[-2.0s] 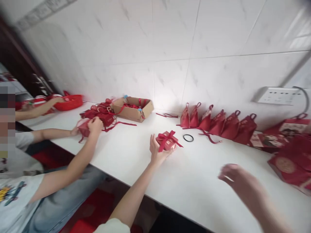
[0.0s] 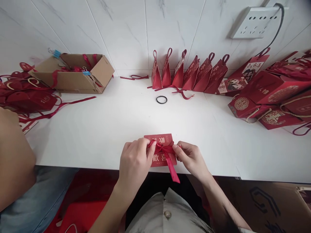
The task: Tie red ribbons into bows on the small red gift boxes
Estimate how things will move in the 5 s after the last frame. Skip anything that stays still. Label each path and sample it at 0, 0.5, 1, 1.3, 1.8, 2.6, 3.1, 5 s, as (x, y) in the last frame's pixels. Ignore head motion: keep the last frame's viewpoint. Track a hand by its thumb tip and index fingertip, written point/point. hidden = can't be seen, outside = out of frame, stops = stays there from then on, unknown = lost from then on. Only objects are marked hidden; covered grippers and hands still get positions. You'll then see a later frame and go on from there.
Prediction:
small red gift box with ribbon bow: (160, 150) (162, 154) (159, 158) (159, 157) (159, 158) (158, 157) (160, 156) (162, 163)
left hand: (155, 143)/(151, 148) (154, 145)/(151, 150) (146, 152)/(143, 162) (143, 154)/(140, 168) (151, 151)/(150, 148) (142, 153)/(143, 161) (143, 153)/(144, 162) (146, 205)/(129, 142)
right hand: (173, 145)/(179, 159) (172, 149)/(178, 162) (171, 151)/(177, 165) (173, 151)/(177, 165) (172, 150)/(178, 165) (172, 150)/(176, 165) (173, 151)/(180, 167) (171, 176)/(179, 147)

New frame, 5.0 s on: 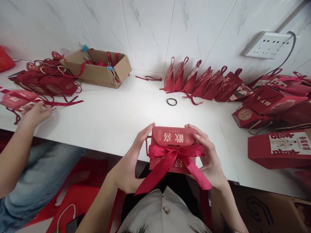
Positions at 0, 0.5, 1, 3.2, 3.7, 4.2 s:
small red gift box with ribbon bow: (173, 150) (175, 146) (169, 148) hidden (113, 111) (113, 111)
red window gift box with gold handle and couple picture: (279, 149) (279, 149) (279, 149) (279, 149) (279, 149) (261, 139)
left hand: (161, 175)/(150, 126) (172, 169)/(180, 171) (147, 137)/(146, 146) unknown
right hand: (180, 162)/(194, 135) (180, 158)/(197, 137) (174, 167)/(190, 135) unknown

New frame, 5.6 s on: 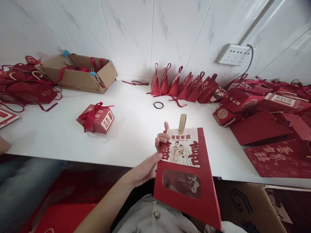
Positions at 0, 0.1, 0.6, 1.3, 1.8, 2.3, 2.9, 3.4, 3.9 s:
red window gift box with gold handle and couple picture: (185, 170) (180, 174) (165, 157) (164, 175) (165, 178) (167, 172) (164, 148) (171, 142) hidden
left hand: (161, 148)/(168, 151) (159, 152)/(172, 159) (159, 160)/(153, 146) (162, 135)/(160, 148) (162, 137)/(159, 151) (164, 138)/(166, 145) (152, 127)/(158, 126) (166, 158)/(158, 126) (168, 173)/(165, 138)
right hand: (185, 135)/(161, 123) (184, 134)/(162, 123) (179, 134)/(170, 132) (169, 147)/(167, 141) (169, 145)/(166, 144) (169, 142)/(169, 145) (174, 123)/(174, 126) (172, 120)/(168, 130) unknown

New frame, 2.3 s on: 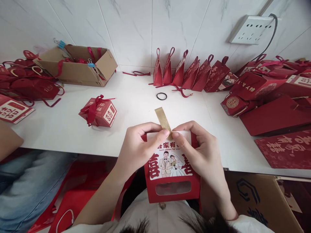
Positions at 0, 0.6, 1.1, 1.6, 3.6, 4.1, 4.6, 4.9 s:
small red gift box with ribbon bow: (99, 112) (99, 112) (99, 112) (99, 112) (99, 108) (154, 124) (283, 175) (252, 161)
red window gift box with gold handle and couple picture: (171, 166) (167, 140) (174, 134) hidden (94, 140) (112, 126) (152, 123) (152, 123)
left hand: (167, 130)/(170, 137) (154, 119)/(161, 117) (170, 150)/(161, 117) (172, 166)/(169, 130) (94, 150)/(81, 150) (121, 140)/(104, 135) (200, 160)/(182, 125) (251, 164)/(230, 120)
right hand: (173, 134)/(173, 137) (179, 114)/(179, 117) (177, 110)/(172, 121) unknown

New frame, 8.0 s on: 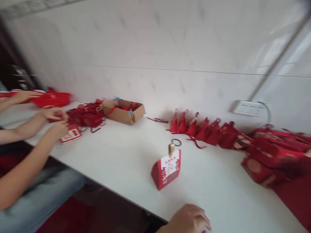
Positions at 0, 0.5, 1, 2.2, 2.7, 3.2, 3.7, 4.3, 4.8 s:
red window gift box with gold handle and couple picture: (167, 169) (167, 169) (168, 170) (178, 163) (178, 163) (182, 161) (184, 167) (179, 160) (175, 163)

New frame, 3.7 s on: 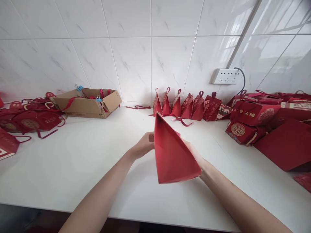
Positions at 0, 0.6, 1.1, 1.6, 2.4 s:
red window gift box with gold handle and couple picture: (174, 151) (167, 144) (163, 149) (162, 142) (168, 143)
left hand: (164, 145)/(165, 143) (156, 131)/(166, 130) (155, 131)/(165, 131) (154, 129)/(152, 138) (160, 142)/(153, 117)

